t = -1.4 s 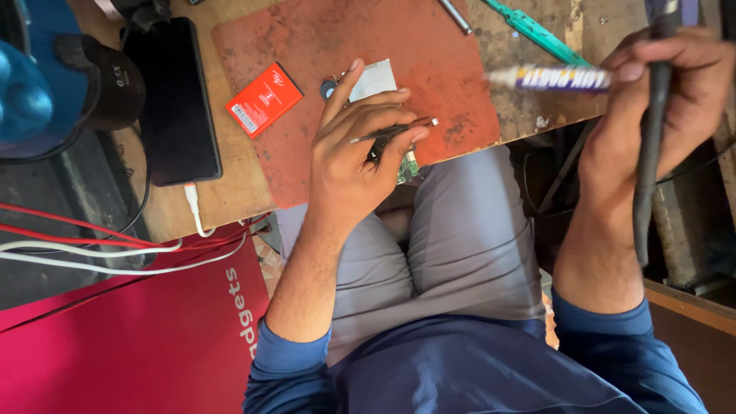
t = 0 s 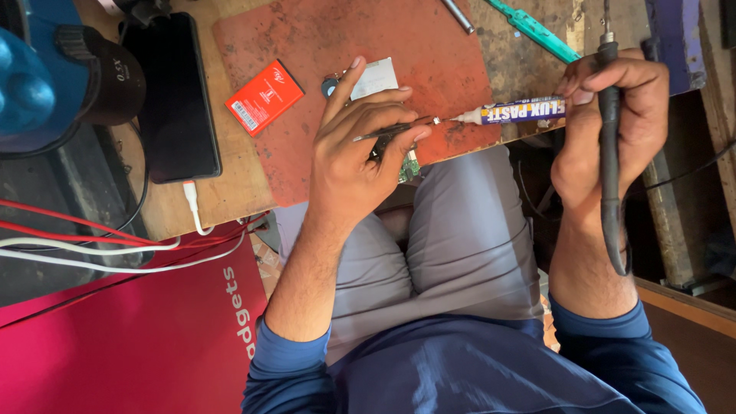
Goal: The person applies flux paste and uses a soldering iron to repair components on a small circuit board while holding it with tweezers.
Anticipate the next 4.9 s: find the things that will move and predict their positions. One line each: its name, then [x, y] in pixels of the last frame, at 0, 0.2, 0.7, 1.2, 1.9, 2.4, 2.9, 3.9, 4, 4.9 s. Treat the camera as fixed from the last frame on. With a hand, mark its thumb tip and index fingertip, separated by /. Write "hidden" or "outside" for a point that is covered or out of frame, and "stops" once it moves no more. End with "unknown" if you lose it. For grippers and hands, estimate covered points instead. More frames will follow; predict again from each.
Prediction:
black soldering iron: [609, 121] [612, 121] [612, 120] [609, 117] [609, 121] [692, 111] [612, 97] [576, 158] stops
flux paste syringe: [523, 112] [524, 112] [524, 110] [523, 107] [523, 110] [628, 51] [595, 22] stops
right hand: [588, 89]/[592, 86] [589, 91]/[595, 87] [591, 89]/[595, 84] [589, 89]/[594, 83] [587, 89]/[593, 85] [695, 53]/[700, 44] [585, 49]/[607, 35] [511, 109]/[515, 106] [512, 108]/[514, 108] [508, 118]/[508, 115]

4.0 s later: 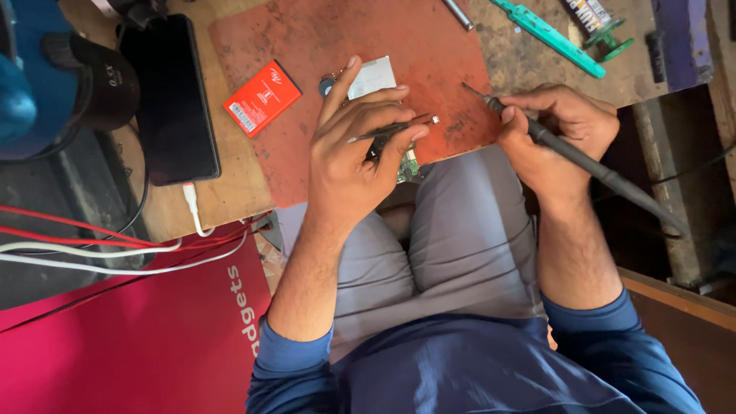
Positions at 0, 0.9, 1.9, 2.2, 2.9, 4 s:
right hand: [509, 105]/[511, 104] [505, 114]/[505, 112] [486, 131]/[489, 121] [485, 131]/[490, 121] [507, 107]/[506, 110] [509, 98]/[506, 104]

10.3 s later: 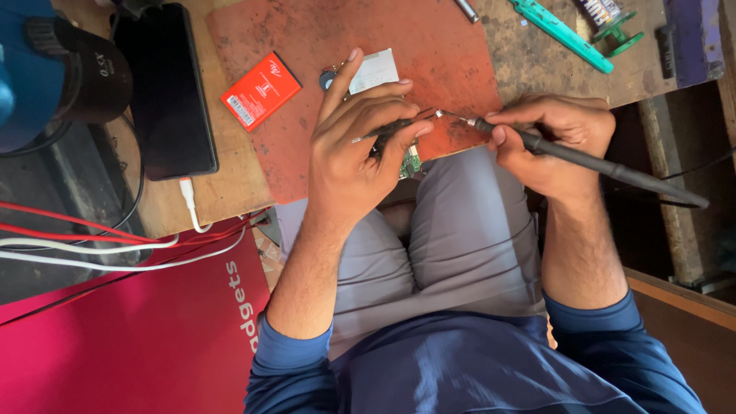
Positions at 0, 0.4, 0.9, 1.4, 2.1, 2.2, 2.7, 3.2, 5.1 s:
black soldering iron: [577, 158] [577, 160] [575, 162] [572, 163] [573, 163] [573, 162] [616, 145] hidden hidden
black tweezers: [392, 127] [392, 127] [392, 127] [392, 128] [393, 127] [392, 127] [361, 116] [295, 119] [423, 40]
left hand: [426, 124]/[407, 117] [426, 124]/[407, 117] [428, 124]/[406, 117] [426, 125]/[407, 117] [428, 124]/[408, 117] [427, 124]/[407, 117] [396, 105]/[377, 94] [318, 106]/[311, 86] [377, 36]/outside
right hand: [493, 122]/[497, 116] [492, 125]/[496, 118] [491, 126]/[496, 116] [490, 126]/[494, 119] [492, 126]/[497, 114] [492, 122]/[500, 114] [587, 91]/[599, 88] outside [459, 107]/[466, 100]

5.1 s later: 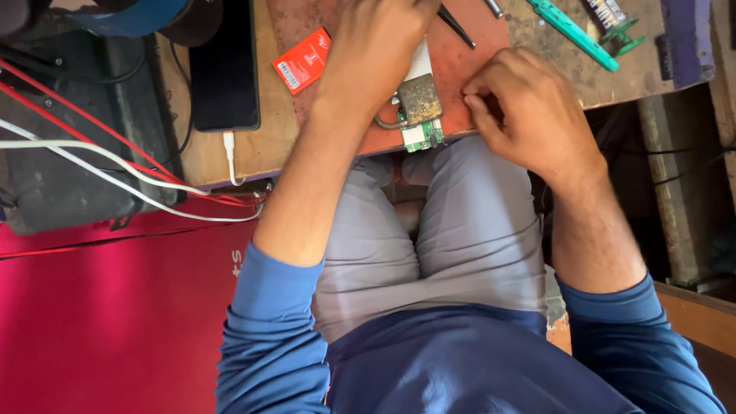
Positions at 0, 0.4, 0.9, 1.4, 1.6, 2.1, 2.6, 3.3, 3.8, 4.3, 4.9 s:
tiny silver connector: hidden [469, 112] hidden hidden hidden [415, 155] [415, 154] [415, 155] [415, 156] [415, 156] hidden
rusty brass padlock: [415, 101] [415, 101] [415, 101] [415, 101] [415, 101] [415, 101] [415, 101] [415, 101] [415, 101] [415, 101] [402, 114]
green circuit board with silver panel: [419, 87] [419, 87] [419, 87] [419, 87] [419, 87] [419, 87] [419, 87] [419, 87] [419, 87] [419, 87] [400, 104]
left hand: [407, 31]/outside [350, 179]/[342, 177] [367, 204]/[357, 205] [370, 205]/[360, 206] [370, 205]/[360, 206] [370, 205]/[361, 206] [371, 204]/[361, 206] [371, 206]/[362, 206] [378, 206]/[366, 205] [387, 175]/[389, 165] [389, 171]/[393, 159]
right hand: [474, 100]/[480, 94] [485, 120]/[483, 110] [473, 118]/[481, 119] [425, 158]/[430, 148] [423, 161]/[425, 151] [422, 164]/[423, 147] [420, 164]/[424, 150] [418, 166]/[423, 151] [418, 168]/[421, 148] [423, 167]/[426, 146] [418, 137]/[401, 95]

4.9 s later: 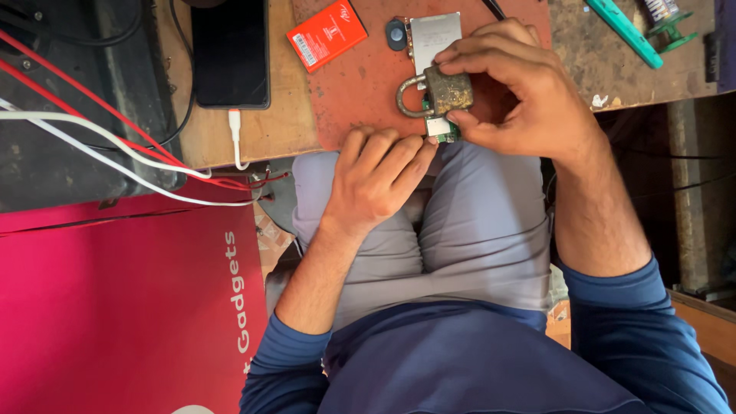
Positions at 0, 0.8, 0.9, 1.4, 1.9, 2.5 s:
right hand: [457, 117]/[447, 67] [465, 133]/[470, 102] [460, 148]/[465, 124] [455, 149]/[458, 132] stops

